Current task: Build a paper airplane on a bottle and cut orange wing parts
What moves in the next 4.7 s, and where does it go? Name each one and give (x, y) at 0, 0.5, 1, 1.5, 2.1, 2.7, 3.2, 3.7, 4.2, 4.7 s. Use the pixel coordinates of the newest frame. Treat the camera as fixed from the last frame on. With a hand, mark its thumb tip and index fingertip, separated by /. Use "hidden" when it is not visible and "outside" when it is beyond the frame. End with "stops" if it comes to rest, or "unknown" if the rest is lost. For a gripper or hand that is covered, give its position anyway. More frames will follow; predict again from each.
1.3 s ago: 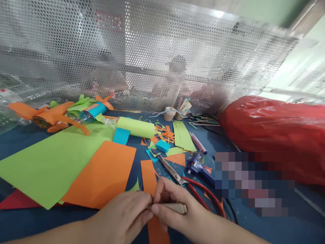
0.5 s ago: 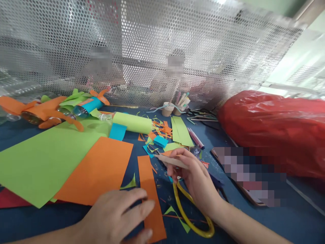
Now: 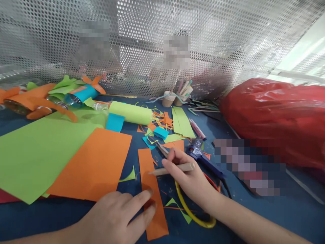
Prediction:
orange paper strip: (153, 190) (153, 190) (153, 190) (153, 190) (153, 190) (153, 190) (153, 190) (152, 196) (151, 188) (155, 202)
beige pen: (173, 169) (169, 169) (170, 169) (169, 167) (169, 169) (168, 164) (166, 158) (172, 160) (172, 157) (169, 168)
left hand: (151, 237)/(154, 205) (154, 239)/(153, 207) (153, 238)/(153, 207) (151, 229)/(153, 206) (152, 228)/(154, 206) (151, 225)/(154, 206) (151, 225)/(154, 206) (149, 234)/(158, 216) (148, 203)/(149, 187) (154, 237)/(153, 192)
right hand: (161, 158)/(170, 166) (159, 157)/(169, 167) (159, 158)/(170, 168) (158, 157)/(168, 164) (159, 157)/(170, 166) (159, 158)/(162, 161) (162, 158)/(165, 157) (162, 156)/(163, 156) (164, 149)/(165, 154) (161, 161)/(164, 163)

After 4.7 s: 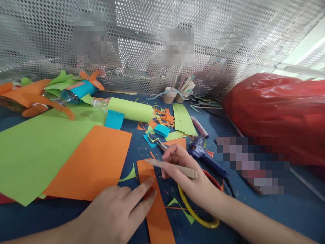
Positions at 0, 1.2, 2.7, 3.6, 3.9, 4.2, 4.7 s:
beige pen: (172, 167) (167, 170) (171, 171) (175, 170) (179, 168) (177, 168) (179, 162)
left hand: (157, 240)/(155, 192) (156, 241)/(156, 198) (152, 241)/(156, 194) (152, 238)/(156, 193) (152, 240)/(156, 195) (151, 239)/(155, 197) (153, 230)/(156, 197)
right hand: (163, 161)/(166, 163) (159, 164)/(165, 171) (163, 162)/(169, 168) (166, 160)/(174, 168) (174, 158)/(183, 166) (172, 160)/(179, 167) (173, 148)/(176, 159)

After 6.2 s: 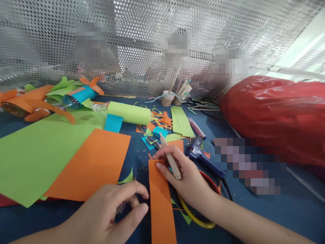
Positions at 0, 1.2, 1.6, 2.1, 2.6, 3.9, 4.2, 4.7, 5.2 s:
orange paper strip: (161, 202) (154, 200) (154, 200) (154, 200) (154, 200) (154, 200) (154, 200) (156, 204) (157, 204)
beige pen: (170, 157) (164, 173) (164, 174) (163, 174) (162, 170) (173, 173) (174, 174) (180, 164) (174, 167)
left hand: (145, 202)/(147, 199) (150, 231)/(149, 198) (150, 230)/(150, 196) (149, 231)/(149, 197) (149, 230)/(149, 197) (150, 227)/(151, 196) (153, 228)/(150, 198) (149, 216)/(150, 186) (151, 226)/(152, 200)
right hand: (160, 162)/(158, 157) (156, 165)/(165, 171) (156, 167)/(164, 173) (155, 166)/(164, 173) (155, 164)/(163, 170) (165, 166)/(175, 170) (165, 166)/(175, 170) (174, 150)/(179, 161) (166, 154)/(176, 164)

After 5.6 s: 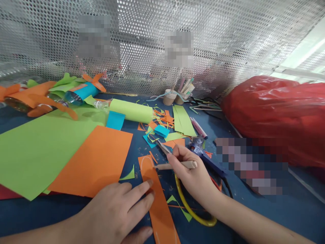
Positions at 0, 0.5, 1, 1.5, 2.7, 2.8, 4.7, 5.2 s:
orange paper strip: (158, 201) (158, 201) (159, 201) (158, 201) (158, 201) (158, 201) (154, 180) (166, 174)
beige pen: (175, 165) (174, 164) (172, 166) (177, 174) (168, 175) (166, 173) hidden (180, 151)
small gray pen cap: hidden hidden hidden (132, 172) (140, 176) (137, 171) hidden hidden
scissors with red and yellow handles: (182, 175) (182, 175) (182, 175) (182, 175) (182, 175) (182, 175) (185, 153) (185, 157)
left hand: (150, 223)/(153, 197) (153, 224)/(154, 198) (149, 219)/(154, 192) (129, 168)/(140, 163) (139, 177)/(146, 173) (139, 173)/(145, 168) (147, 154)/(148, 139) (163, 131)/(169, 136)
right hand: (168, 154)/(177, 162) (167, 151)/(177, 162) (163, 154)/(170, 164) (175, 164)/(183, 174) (164, 162)/(171, 174) (168, 159)/(171, 174) (175, 162)/(173, 163) unknown

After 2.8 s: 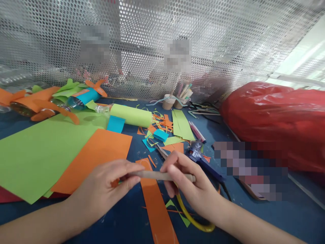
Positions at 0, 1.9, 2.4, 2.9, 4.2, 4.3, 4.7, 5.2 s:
orange paper strip: (155, 203) (151, 182) (160, 177) (158, 177) (164, 179) (164, 179) (163, 179) (161, 177)
beige pen: (164, 176) hidden (176, 155) stops
scissors with red and yellow handles: (182, 180) (178, 156) (176, 160) (174, 164) stops
left hand: (137, 176)/(143, 171) (145, 158)/(146, 143) (160, 136)/(166, 140) (157, 134)/(163, 139) (157, 140)/(161, 147) (157, 140)/(162, 147) (155, 140)/(158, 152) (156, 139)/(158, 146)
right hand: (165, 162)/(168, 177) (172, 166)/(171, 167) unknown

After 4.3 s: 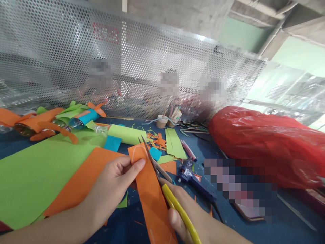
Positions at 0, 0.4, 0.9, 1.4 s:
orange paper strip: (151, 194) (151, 194) (149, 192) (144, 189)
right hand: (168, 214)/(153, 202) (168, 211)/(154, 203) (166, 211)/(159, 208) (167, 208)/(166, 209)

